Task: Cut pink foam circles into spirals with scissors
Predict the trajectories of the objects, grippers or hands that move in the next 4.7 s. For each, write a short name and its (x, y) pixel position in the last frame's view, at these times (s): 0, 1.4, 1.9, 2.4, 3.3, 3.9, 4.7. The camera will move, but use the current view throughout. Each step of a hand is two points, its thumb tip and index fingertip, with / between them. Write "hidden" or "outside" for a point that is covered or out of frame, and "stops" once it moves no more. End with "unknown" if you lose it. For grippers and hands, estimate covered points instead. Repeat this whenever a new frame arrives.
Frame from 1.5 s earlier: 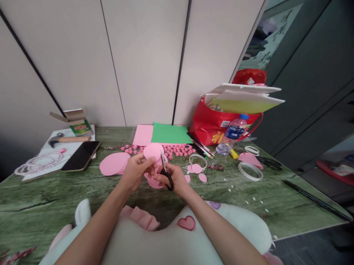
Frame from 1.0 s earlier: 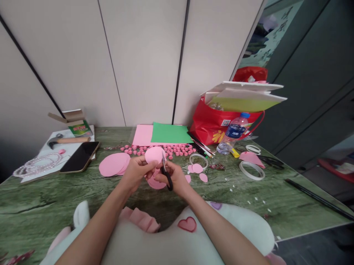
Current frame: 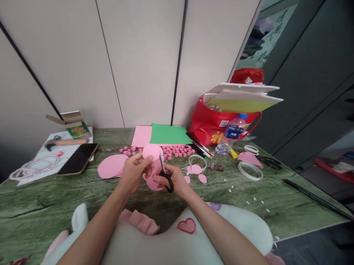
left hand: (155, 159)/(152, 163) (153, 158)/(152, 162) (159, 166)/(157, 169) (159, 165)/(157, 169) (158, 164)/(154, 169) stops

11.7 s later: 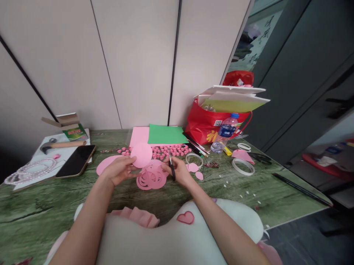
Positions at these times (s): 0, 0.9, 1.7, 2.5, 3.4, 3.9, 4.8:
black-handled scissors: (172, 166) (179, 160) (164, 171) stops
pink foam circle: (141, 155) (149, 157) (149, 150) stops
left hand: (140, 159)/(138, 158) (146, 157)/(143, 158) (155, 157)/(155, 155) (157, 160)/(158, 160) (158, 161)/(158, 162) (158, 161)/(158, 163) (158, 161)/(156, 165)
right hand: (162, 169)/(165, 164) (170, 158)/(170, 157) (156, 178)/(157, 168) (156, 176)/(160, 170) (156, 177)/(160, 169) (154, 179)/(158, 169) (155, 175)/(158, 171)

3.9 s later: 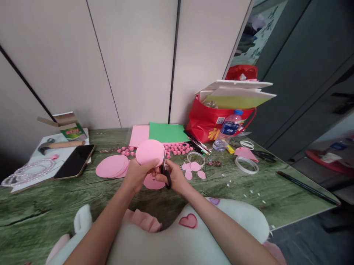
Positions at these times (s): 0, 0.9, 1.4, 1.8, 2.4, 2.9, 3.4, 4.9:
right hand: (155, 181)/(159, 170) (156, 176)/(159, 171) (156, 177)/(158, 171) (158, 175)/(160, 168) (157, 174)/(160, 169) (159, 174)/(162, 167) (159, 171)/(161, 168) (158, 176)/(163, 165)

